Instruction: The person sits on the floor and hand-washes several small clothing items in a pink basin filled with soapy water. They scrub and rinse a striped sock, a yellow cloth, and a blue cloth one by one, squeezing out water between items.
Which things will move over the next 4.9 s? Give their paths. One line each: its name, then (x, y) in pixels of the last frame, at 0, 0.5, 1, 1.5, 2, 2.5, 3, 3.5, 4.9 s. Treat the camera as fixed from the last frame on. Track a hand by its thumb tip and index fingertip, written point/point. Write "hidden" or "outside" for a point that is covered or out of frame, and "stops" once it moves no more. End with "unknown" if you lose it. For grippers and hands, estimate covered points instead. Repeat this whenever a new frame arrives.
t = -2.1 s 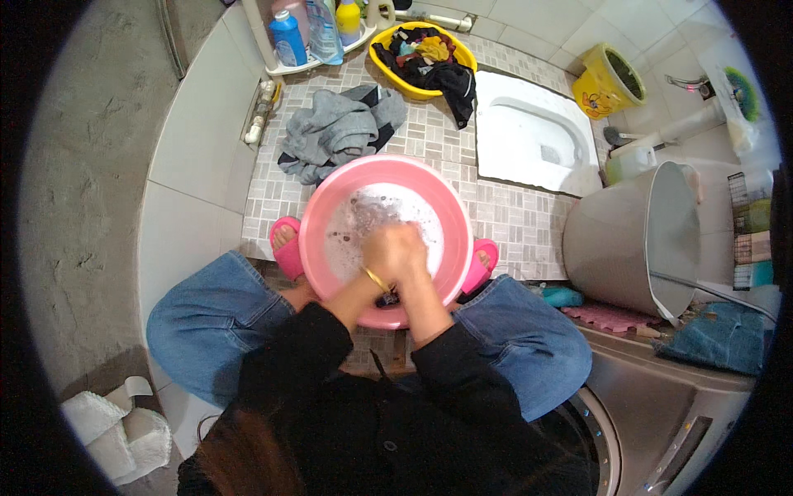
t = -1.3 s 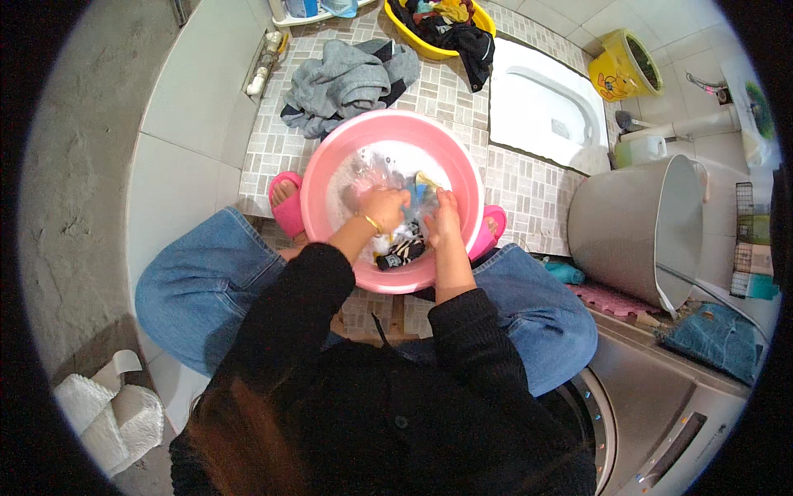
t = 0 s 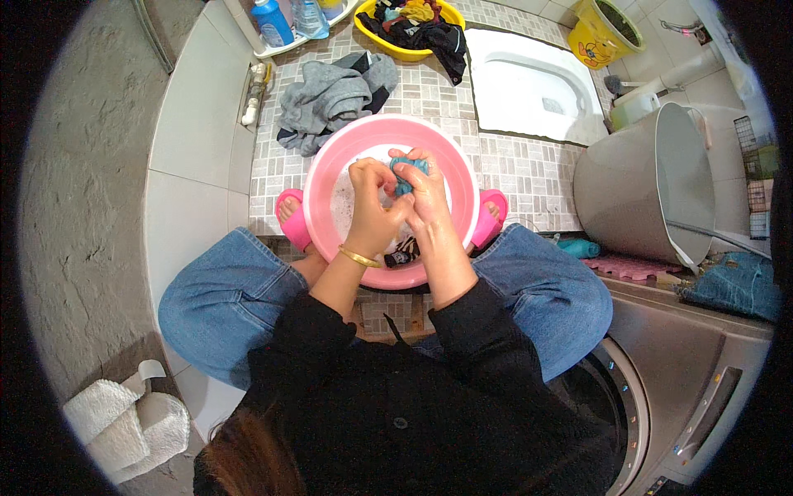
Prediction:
small blue sock: (408, 175) (403, 190) (412, 183) (449, 22) (494, 74) stops
mustard yellow sock: hidden hidden (393, 222) (393, 216) (381, 228) (382, 229) (382, 198) (424, 215) (406, 196)
left hand: (409, 202)/(394, 177) (426, 204)/(401, 180) (388, 189)/(382, 193) (383, 215)/(367, 199) (374, 218)/(365, 214) (376, 220)/(368, 217) (372, 188)/(382, 183) (421, 204)/(411, 203) (389, 197)/(390, 182)
right hand: (397, 165)/(408, 157) (393, 176)/(388, 182) (435, 165)/(416, 163) (447, 138)/(436, 137) (425, 181)/(420, 182) (420, 187)/(415, 187) (434, 190)/(425, 196) (408, 190)/(388, 197) (414, 177)/(402, 182)

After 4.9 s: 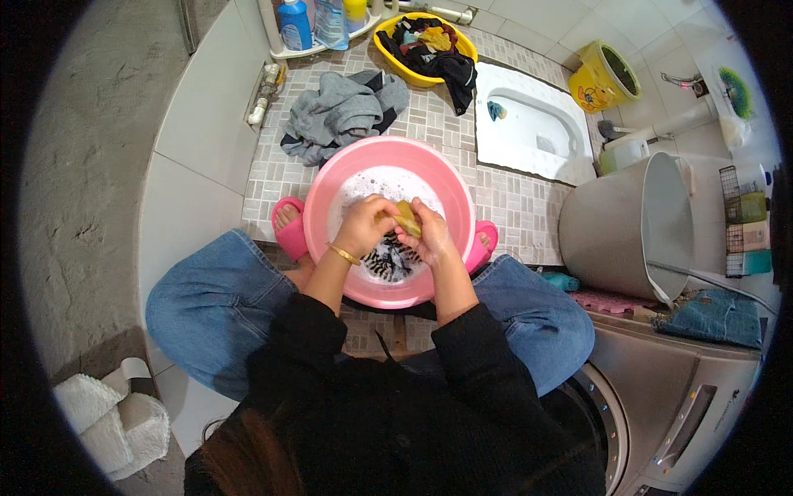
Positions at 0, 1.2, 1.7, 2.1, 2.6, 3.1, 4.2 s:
mustard yellow sock: (406, 219) (401, 208) (397, 206) (398, 215) (386, 224) hidden (373, 191)
left hand: (390, 218)/(393, 204) (394, 201)/(388, 200) (381, 192)/(382, 194) (379, 188)/(381, 189) (398, 208)/(400, 202) (396, 213)/(400, 204) (358, 157)/(362, 155)
right hand: (416, 202)/(403, 205) (414, 202)/(409, 197) (425, 191)/(417, 192) (429, 187)/(424, 190) (383, 175)/(390, 174) (390, 124)/(389, 118) (408, 216)/(402, 211)

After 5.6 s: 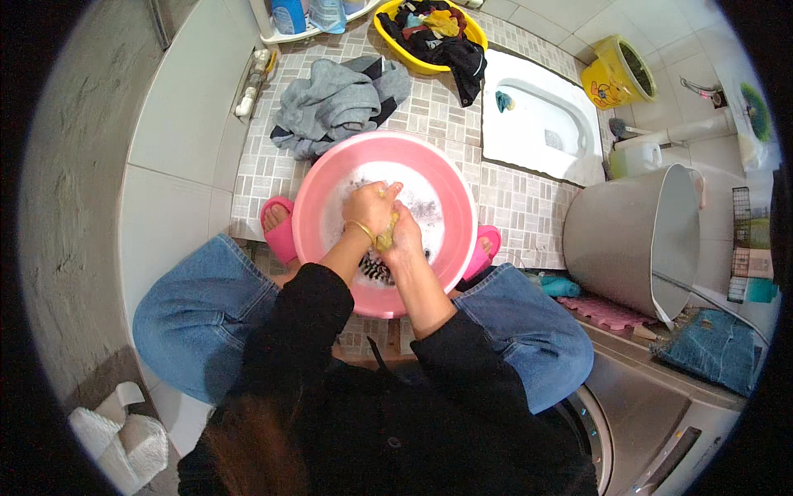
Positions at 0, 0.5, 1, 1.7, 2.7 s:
mustard yellow sock: (387, 232) (383, 209) (379, 209) (391, 209) (360, 212)
left hand: (403, 199)/(393, 206) (349, 176)/(358, 191) (345, 179)/(347, 179) (338, 177)/(339, 160) (328, 171)/(323, 166)
right hand: (407, 198)/(390, 198) (412, 190)/(394, 187) (421, 204)/(415, 197) (452, 210)/(454, 199) (408, 226)/(410, 226)

